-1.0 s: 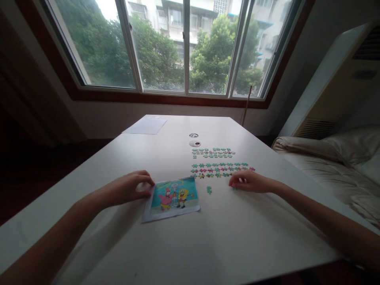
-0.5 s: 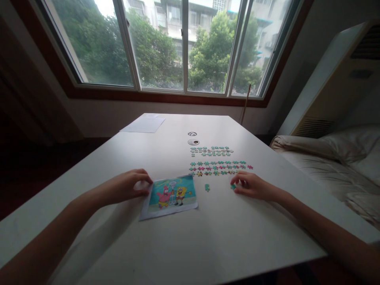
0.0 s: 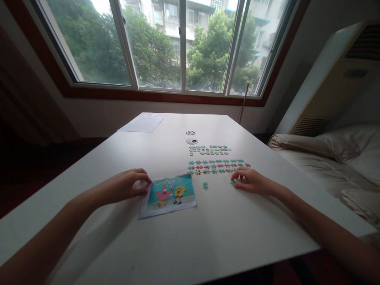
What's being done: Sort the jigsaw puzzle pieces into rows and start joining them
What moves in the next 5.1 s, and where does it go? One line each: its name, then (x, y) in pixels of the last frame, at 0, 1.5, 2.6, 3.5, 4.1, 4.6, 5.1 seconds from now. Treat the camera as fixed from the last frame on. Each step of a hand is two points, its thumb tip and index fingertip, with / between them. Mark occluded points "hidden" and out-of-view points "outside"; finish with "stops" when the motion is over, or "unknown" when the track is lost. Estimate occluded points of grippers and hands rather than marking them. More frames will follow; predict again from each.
light green corner puzzle piece: hidden hidden (219, 149) (202, 205) (205, 211) (201, 211) (154, 210)
left hand: (149, 191)/(151, 186) (142, 210)/(151, 187) (142, 210)/(151, 186) (142, 210)/(151, 187) (142, 210)/(151, 186) stops
right hand: (236, 186)/(234, 182) (236, 184)/(233, 182) (218, 150)/(217, 150) (206, 208)/(202, 203) (211, 217)/(209, 209) (205, 216)/(204, 208) (154, 215)/(157, 206)

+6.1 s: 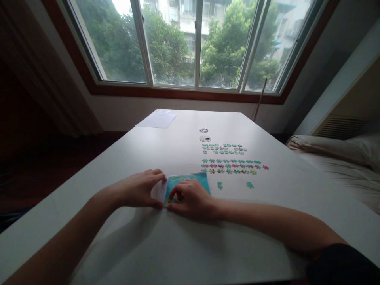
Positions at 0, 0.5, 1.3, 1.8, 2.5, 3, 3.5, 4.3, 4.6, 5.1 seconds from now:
SpongeBob reference picture: (187, 186) (186, 193) stops
light green corner puzzle piece: (205, 149) (205, 149) (205, 149) (205, 149) (205, 149) (205, 149) (205, 148) (211, 192) (209, 200) (208, 201)
right hand: (169, 210)/(172, 200) (198, 220)/(198, 211) (219, 218)/(212, 208) (219, 218)/(212, 208) (219, 218)/(212, 210) (215, 154)/(213, 155) (206, 148)/(205, 148) (212, 191)/(211, 188) (213, 199)/(211, 193) (213, 203)/(211, 199)

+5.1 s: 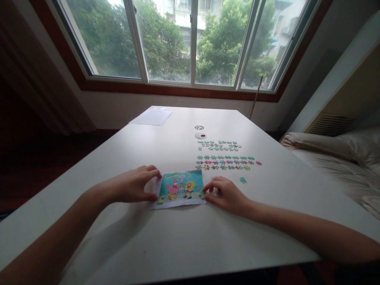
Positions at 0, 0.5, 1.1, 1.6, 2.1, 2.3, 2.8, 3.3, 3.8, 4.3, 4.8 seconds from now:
SpongeBob reference picture: (180, 189) (181, 189) (180, 189) (181, 189) (181, 189) (180, 189) (172, 177) (171, 171) stops
light green corner puzzle piece: (161, 201) (161, 201) (161, 201) (161, 201) (161, 201) (161, 201) (161, 201) (151, 180) (151, 179) (171, 189) (206, 205)
light green corner puzzle piece: (202, 196) (202, 196) (202, 196) (203, 196) (203, 194) (203, 194) (223, 184) (253, 188) (251, 192) stops
left hand: (156, 197)/(162, 178) (156, 197)/(163, 178) (156, 197)/(162, 178) (156, 197)/(162, 178) (156, 197)/(163, 178) (156, 197)/(162, 178) (148, 185)/(154, 172) (153, 184)/(155, 176) (152, 183)/(151, 179) (168, 191)/(170, 188) (212, 193)/(216, 187)
right hand: (207, 197)/(205, 194) (210, 192)/(206, 189) (207, 198)/(206, 194) (209, 195)/(207, 191) (206, 199)/(206, 194) (206, 200)/(207, 195) (227, 187)/(227, 183) (256, 192)/(254, 188) (255, 196)/(249, 191) (250, 183)/(247, 184) (245, 179)/(242, 179)

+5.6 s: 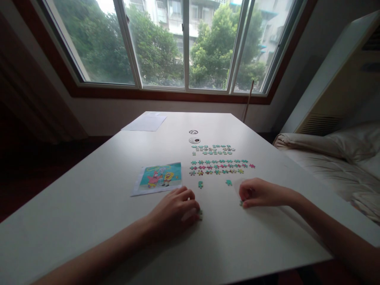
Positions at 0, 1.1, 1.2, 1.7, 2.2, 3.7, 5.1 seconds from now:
light green corner puzzle piece: (242, 203) (241, 214) stops
left hand: (197, 217)/(200, 212) (196, 198)/(201, 185) (196, 198)/(201, 184) (197, 227)/(201, 216) (198, 227)/(202, 217) (195, 211)/(202, 188) (193, 210)/(200, 196)
right hand: (246, 208)/(247, 203) (234, 186)/(230, 182) (235, 186)/(230, 182) (248, 229)/(243, 214) (247, 227)/(242, 216) (235, 181)/(232, 179) (205, 154)/(202, 152)

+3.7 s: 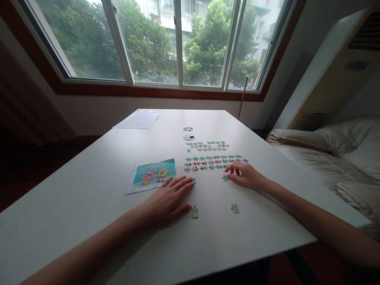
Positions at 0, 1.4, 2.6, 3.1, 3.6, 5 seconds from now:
green edge puzzle piece: (200, 150) (198, 149) (211, 185) (212, 184) (213, 185) (236, 176)
left hand: (190, 206)/(196, 184) (188, 205)/(194, 192) stops
right hand: (229, 176)/(226, 173) (199, 151)/(197, 149) (218, 178)/(216, 179) (217, 182)/(213, 182) (215, 188)/(214, 184) (239, 180)/(236, 176)

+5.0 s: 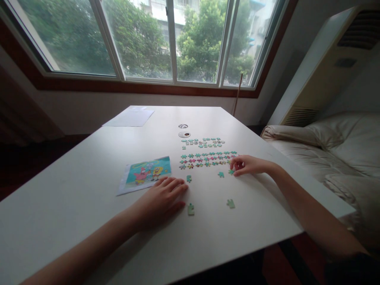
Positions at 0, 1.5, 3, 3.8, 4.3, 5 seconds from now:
green edge puzzle piece: (215, 146) (221, 148) (237, 172) stops
green edge puzzle piece: (210, 146) (210, 146) (210, 146) (210, 146) (221, 151) (242, 169)
right hand: (235, 176)/(232, 172) (221, 151)/(222, 148) (237, 165)/(236, 164) (211, 148)/(210, 146) (222, 155)/(221, 152) (244, 173)/(243, 171)

